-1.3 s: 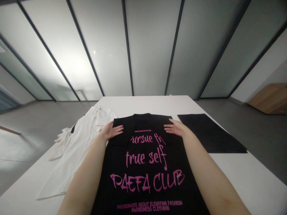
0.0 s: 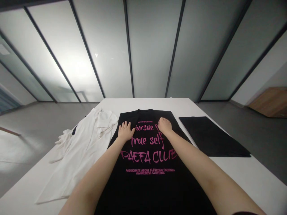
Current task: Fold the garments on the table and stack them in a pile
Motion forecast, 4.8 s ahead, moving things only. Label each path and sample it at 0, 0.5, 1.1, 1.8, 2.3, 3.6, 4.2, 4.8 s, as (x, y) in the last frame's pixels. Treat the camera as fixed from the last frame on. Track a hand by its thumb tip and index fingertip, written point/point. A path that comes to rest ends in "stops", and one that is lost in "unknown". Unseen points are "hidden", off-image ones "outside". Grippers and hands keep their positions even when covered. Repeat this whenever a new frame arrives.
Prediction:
left hand: (134, 128)/(130, 123) (129, 131)/(128, 127) (116, 135)/(113, 130) (113, 136)/(110, 137) (132, 139)/(127, 132) (125, 133)/(125, 130) (148, 151)/(145, 139) (129, 137)/(126, 132)
right hand: (159, 122)/(159, 121) (163, 131)/(164, 126) (175, 136)/(176, 130) (186, 132)/(185, 131) (161, 138)/(164, 130) (171, 133)/(172, 128) (160, 145)/(163, 136) (166, 137)/(167, 132)

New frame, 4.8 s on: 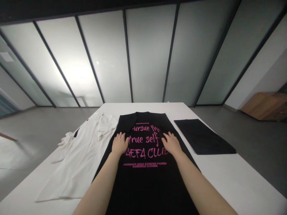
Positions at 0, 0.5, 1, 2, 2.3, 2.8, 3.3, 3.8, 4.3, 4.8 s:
left hand: (127, 138)/(125, 134) (124, 140)/(123, 137) (106, 135)/(106, 134) (124, 140)/(124, 136) (135, 149)/(135, 140) (134, 147)/(130, 138) (132, 143)/(130, 138) (136, 147)/(136, 143) (172, 133)/(171, 131) (166, 129)/(166, 126)
right hand: (162, 138)/(164, 134) (169, 139)/(166, 137) (179, 133)/(178, 133) (163, 141)/(159, 139) (150, 153)/(148, 143) (159, 148)/(162, 139) (173, 152)/(174, 143) (181, 152)/(182, 150) (174, 156)/(169, 143) (166, 162)/(160, 149)

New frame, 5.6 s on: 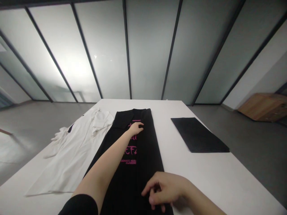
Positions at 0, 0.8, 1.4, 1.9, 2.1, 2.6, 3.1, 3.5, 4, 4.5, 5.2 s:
black T-shirt with pink lettering: (135, 150) (135, 150) (134, 151) (134, 150) (134, 151) (135, 150) (135, 150) (135, 150) (135, 150) (135, 148) (134, 140)
left hand: (142, 129)/(144, 125) (143, 128)/(145, 124) (147, 134)/(145, 127) (146, 133)/(145, 125) (143, 131)/(143, 125) (140, 131)/(143, 127) (141, 133)/(142, 127) (145, 134)/(144, 129) (144, 143)/(140, 134) (142, 140)/(141, 132) (140, 131)/(141, 127)
right hand: (150, 202)/(141, 194) (149, 191)/(140, 188) (164, 154)/(160, 147) (146, 193)/(139, 165) (150, 183)/(144, 161) (148, 128)/(144, 126) (146, 133)/(147, 127) (149, 131)/(151, 126) (149, 134)/(147, 129) (144, 136)/(144, 130) (144, 127)/(144, 126)

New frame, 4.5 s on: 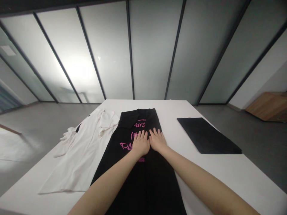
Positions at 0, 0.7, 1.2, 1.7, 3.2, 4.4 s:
black T-shirt with pink lettering: (141, 149) (139, 140) (138, 141) (139, 140) (140, 152) (139, 155)
left hand: (148, 140)/(147, 132) (146, 131)/(146, 127) (143, 137)/(146, 132) (145, 138)/(146, 132) (163, 138)/(159, 136) (158, 150)/(162, 147)
right hand: (150, 136)/(150, 130) (150, 127)/(150, 126) (146, 163)/(145, 147) (150, 197)/(140, 172) (163, 189)/(158, 191) (167, 165)/(163, 153)

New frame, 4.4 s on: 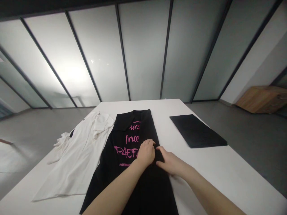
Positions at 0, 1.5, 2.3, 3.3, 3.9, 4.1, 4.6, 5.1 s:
black T-shirt with pink lettering: (134, 154) (136, 164) (136, 165) (137, 164) (142, 143) stops
left hand: (152, 148)/(156, 145) (156, 152)/(154, 143) (157, 153)/(155, 144) (164, 164)/(159, 150) (139, 144)/(139, 137) (132, 138)/(130, 136) (124, 135)/(119, 132) (122, 135)/(119, 130)
right hand: (159, 162)/(156, 151) (147, 131)/(148, 125) (147, 121)/(149, 117) (154, 121)/(156, 122) (153, 111)/(155, 107) (152, 115)/(156, 108) (156, 117)/(158, 112) (157, 136)/(159, 129)

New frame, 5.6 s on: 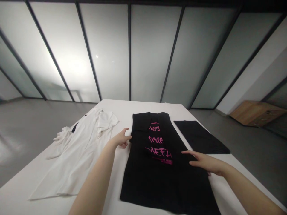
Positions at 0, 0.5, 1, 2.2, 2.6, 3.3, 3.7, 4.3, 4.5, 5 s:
black T-shirt with pink lettering: (159, 153) (160, 153) (159, 155) (156, 156) (154, 155) (154, 154) (152, 154) (147, 140) stops
left hand: (132, 137)/(128, 129) (136, 137)/(135, 133) (131, 138)/(132, 140) (125, 130)/(124, 129) (131, 132)/(130, 130) (132, 134)/(129, 129) (138, 136)/(133, 129) (136, 125)/(132, 120) (136, 125)/(132, 120) (130, 127)/(129, 122)
right hand: (188, 164)/(181, 152) (169, 146)/(170, 138) (163, 124)/(164, 121) (156, 118)/(157, 116) (148, 119)/(147, 117) (154, 140)/(158, 133) (152, 138)/(156, 132) (148, 126)/(152, 121) (148, 126)/(151, 121) (155, 148)/(153, 140)

